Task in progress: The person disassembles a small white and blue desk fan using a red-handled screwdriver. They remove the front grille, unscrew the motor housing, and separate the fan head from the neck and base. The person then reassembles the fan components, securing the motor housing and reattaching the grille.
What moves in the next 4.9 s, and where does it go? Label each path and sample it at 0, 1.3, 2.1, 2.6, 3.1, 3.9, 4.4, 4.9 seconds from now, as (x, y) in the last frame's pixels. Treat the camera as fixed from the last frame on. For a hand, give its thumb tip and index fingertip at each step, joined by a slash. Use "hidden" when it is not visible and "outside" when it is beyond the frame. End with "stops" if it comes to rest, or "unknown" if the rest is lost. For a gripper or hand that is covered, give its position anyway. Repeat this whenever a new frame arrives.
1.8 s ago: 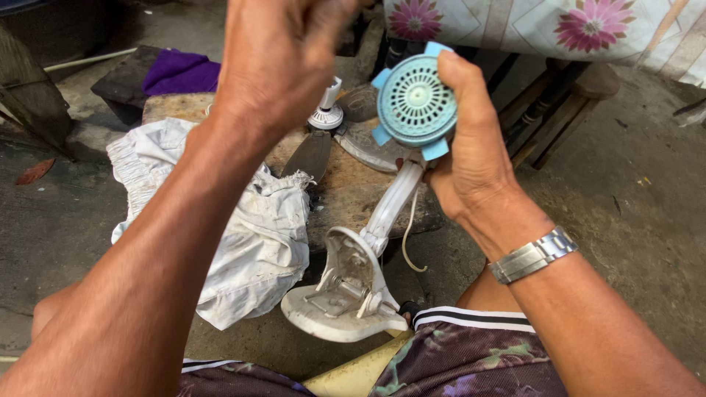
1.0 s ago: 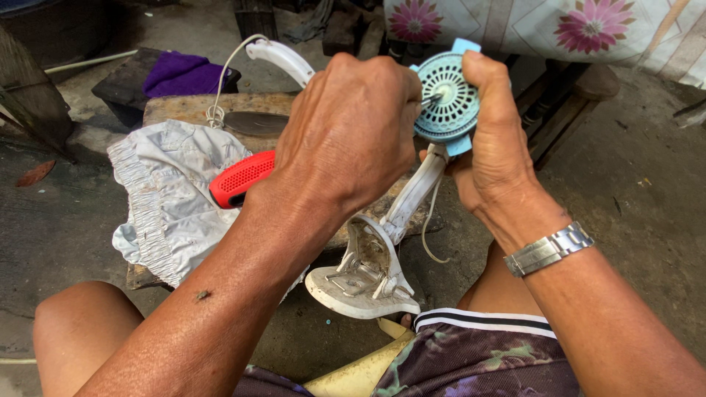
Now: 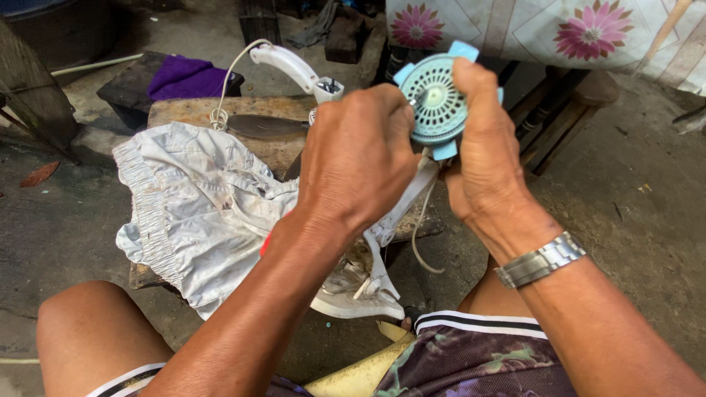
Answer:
white and blue clip fan: (438, 110) (460, 79) (455, 93) (430, 113) (469, 98) (447, 118) (429, 142) (431, 135)
red-handled screwdriver: (267, 244) (314, 217) (294, 208) (378, 83) (440, 40) (240, 272) (234, 270) (298, 261)
left hand: (397, 119)/(404, 139) (471, 103)/(463, 99) (440, 75)/(416, 71) (405, 108)/(394, 125) (436, 57)/(451, 77) (406, 157)/(416, 172) (386, 177)/(392, 193) (349, 145)/(352, 175)
right hand: (459, 69)/(426, 85) (483, 28)/(436, 72) (482, 33)/(442, 62) (449, 71)/(428, 87) (527, 40)/(455, 48) (488, 68)/(456, 88) (452, 100)/(436, 131) (459, 93)/(439, 112)

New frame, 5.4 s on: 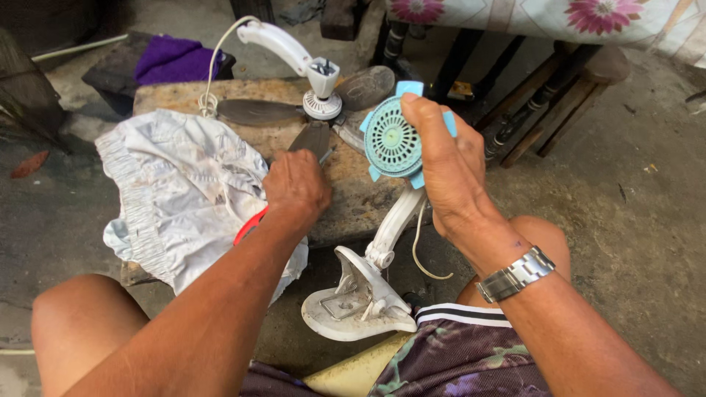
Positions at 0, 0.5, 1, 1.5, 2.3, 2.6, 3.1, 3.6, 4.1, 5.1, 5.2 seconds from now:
white and blue clip fan: (396, 146) (395, 156) (404, 153) (408, 129) (412, 119) (411, 116) (406, 118) (379, 140) (423, 99) (444, 78) (446, 78)
red-handled screwdriver: (252, 225) (242, 186) (189, 119) (186, 129) (181, 146) (181, 148) (192, 155) (201, 157) (190, 145) outside (148, 113)
white fan with grey blades: (322, 97) (326, 92) (327, 69) (338, 25) (323, 21) (323, 19) (324, 6) (329, 2) outside (319, 5) (314, 9)
white cloth shorts: (185, 193) (185, 193) (239, 223) (190, 179) (213, 218) (215, 220) (220, 225) (224, 224) (221, 215) (230, 203) (235, 200)
left hand: (314, 183)/(304, 173) (311, 159)/(304, 155) (277, 96)/(268, 99) (215, 2)/outside (216, 71)/(226, 74) (218, 63)/(230, 73) (219, 69)/(235, 77) (226, 67)/(241, 74) (210, 43)/(223, 49) (203, 25)/(201, 21) (200, 6)/outside
right hand: (412, 97)/(396, 119) (405, 114)/(396, 145) (422, 110)/(407, 132) (432, 78)/(411, 107) (438, 73)/(408, 98) (437, 69)/(405, 97) (424, 72)/(398, 99) (389, 89)/(372, 119) (448, 42)/(411, 75) (482, 17)/(428, 52) (482, 16)/(428, 52)

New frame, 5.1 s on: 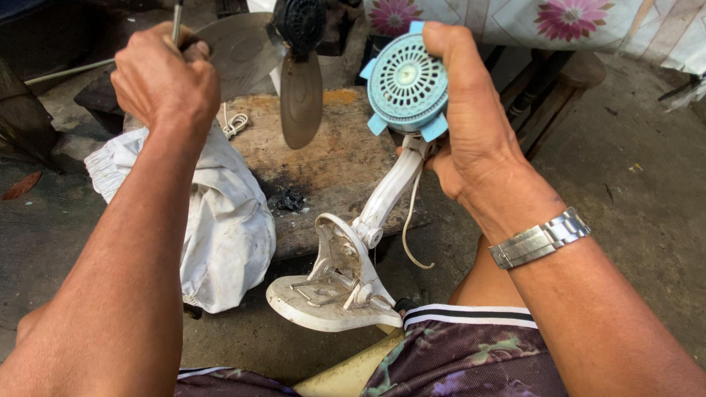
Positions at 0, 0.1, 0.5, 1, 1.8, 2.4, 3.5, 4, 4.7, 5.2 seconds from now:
white and blue clip fan: (408, 88) (409, 88) (400, 96) (429, 87) (402, 68) (403, 68) (413, 57) (427, 37) (428, 21) (456, 91)
red-handled screwdriver: (176, 24) (141, 133) (233, 168) (309, 147) (302, 226) (321, 44) hidden hidden hidden hidden
white fan with grey blades: (298, 29) (294, 32) (321, 102) (322, 121) (354, 176) stops
white cloth shorts: (221, 215) (225, 212) (179, 195) (124, 202) stops
left hand: (192, 50)/(191, 47) (190, 33)/(190, 27) (293, 122)/(301, 120) (307, 172)/(298, 169) (394, 113)/(373, 73) (408, 118)/(358, 23) (411, 80)/(365, 27) (423, 71)/(380, 38) (432, 46)/(412, 21) (447, 26)/(440, 14)
right hand: (433, 35)/(394, 67) (432, 33)/(393, 66) (429, 32)/(383, 62) (494, 16)/(394, 53) (486, 5)/(404, 22) (413, 45)/(371, 54) (471, 37)/(400, 27) (479, 9)/(405, 39) (456, 16)/(409, 52) (513, 63)/(490, 42)

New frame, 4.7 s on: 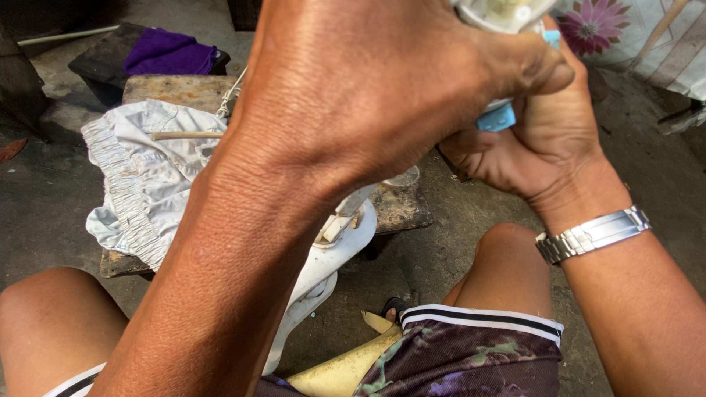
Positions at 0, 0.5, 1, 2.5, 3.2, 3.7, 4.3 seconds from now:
white and blue clip fan: (502, 17) (517, 96) (572, 35) (420, 131) (438, 110) (446, 94) (448, 86)
red-handled screwdriver: hidden hidden hidden (362, 118) (402, 94) (414, 76) (432, 61)
left hand: (521, 42)/(499, 12) (549, 22)/(533, 8) (534, 9)/outside (415, 148)/(373, 96) (429, 133)/(395, 57) (429, 128)/(394, 61) (458, 120)/(412, 30)
right hand: (520, 16)/(465, 49) (577, 74)/(550, 48) (593, 62)/(550, 31) (503, 55)/(398, 113) (498, 87)/(435, 91) (512, 106)/(424, 97) (487, 70)/(432, 78)

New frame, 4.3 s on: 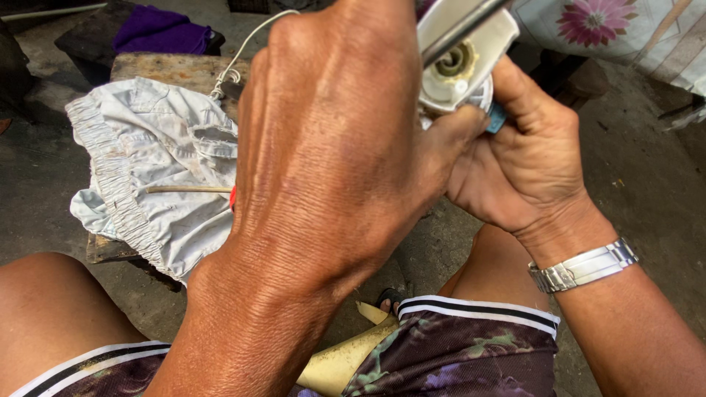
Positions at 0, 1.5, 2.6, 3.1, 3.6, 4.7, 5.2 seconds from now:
white and blue clip fan: (463, 68) (476, 57) (504, 44) (500, 54) (478, 44) (464, 22) (483, 23)
red-handled screwdriver: (455, 36) (234, 172) (248, 168) (249, 172) hidden hidden hidden
left hand: (476, 102)/outside (467, 83)/(422, 46) (509, 82)/(461, 30) (507, 81)/(452, 37) (487, 69)/(426, 24) (477, 48)/(420, 3) (467, 48)/outside
right hand: (501, 56)/(443, 63) (512, 48)/(450, 41) (538, 62)/(522, 63) (517, 31)/(486, 49) (491, 4)/(448, 20) outside/(441, 9) outside

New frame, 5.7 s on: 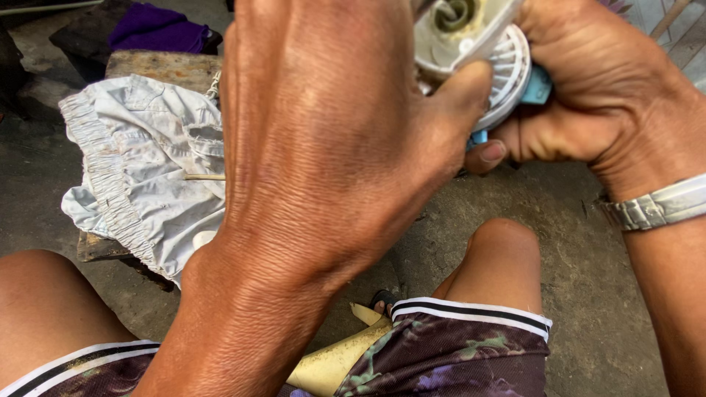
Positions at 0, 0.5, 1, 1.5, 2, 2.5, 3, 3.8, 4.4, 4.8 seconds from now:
white and blue clip fan: (485, 53) (499, 37) (508, 61) (505, 64) (529, 38) (528, 25) (526, 48) (479, 111) (455, 116) (397, 113)
red-handled screwdriver: hidden (455, 7) (246, 177) (243, 174) (242, 159) (237, 160) (238, 160) (488, 115) (451, 100) (368, 38)
left hand: (472, 77)/(416, 33) (470, 52)/(434, 41) (481, 74)/(450, 40) (487, 74)/(444, 44) (501, 55)/(466, 35) (496, 60)/(463, 31) (492, 77)/(471, 39) (468, 147)/(439, 93) (431, 137)/(410, 104) (391, 105)/(371, 65)
right hand: outside/(414, 35) outside/(501, 9) (528, 34)/(529, 58) outside/(509, 63) (564, 36)/(528, 23) (559, 31)/(513, 27) outside (535, 34)/(424, 95) (494, 56)/(405, 101) (435, 119)/(409, 95)

